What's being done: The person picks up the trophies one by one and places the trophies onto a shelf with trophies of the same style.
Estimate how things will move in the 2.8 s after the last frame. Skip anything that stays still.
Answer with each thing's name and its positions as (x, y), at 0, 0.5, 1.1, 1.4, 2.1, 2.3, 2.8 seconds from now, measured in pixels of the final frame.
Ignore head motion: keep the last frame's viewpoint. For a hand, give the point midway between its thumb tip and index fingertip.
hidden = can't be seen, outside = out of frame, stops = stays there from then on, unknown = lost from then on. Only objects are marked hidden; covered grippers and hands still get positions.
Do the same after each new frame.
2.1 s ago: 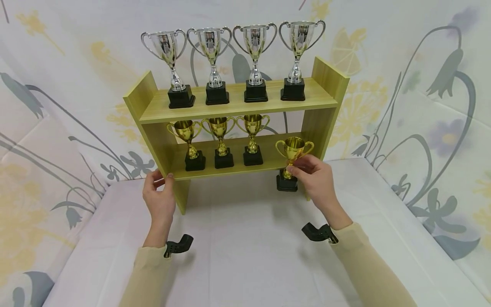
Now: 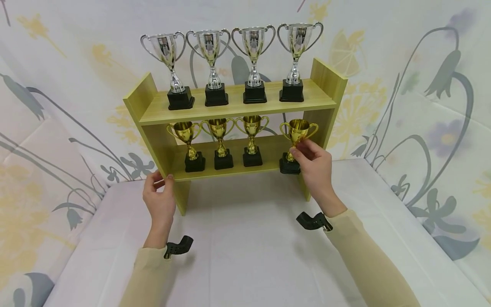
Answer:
small gold trophy with black base: (295, 145) (292, 141) (292, 139) (291, 138) stops
right hand: (295, 144) (292, 140) (293, 138) (293, 136) stops

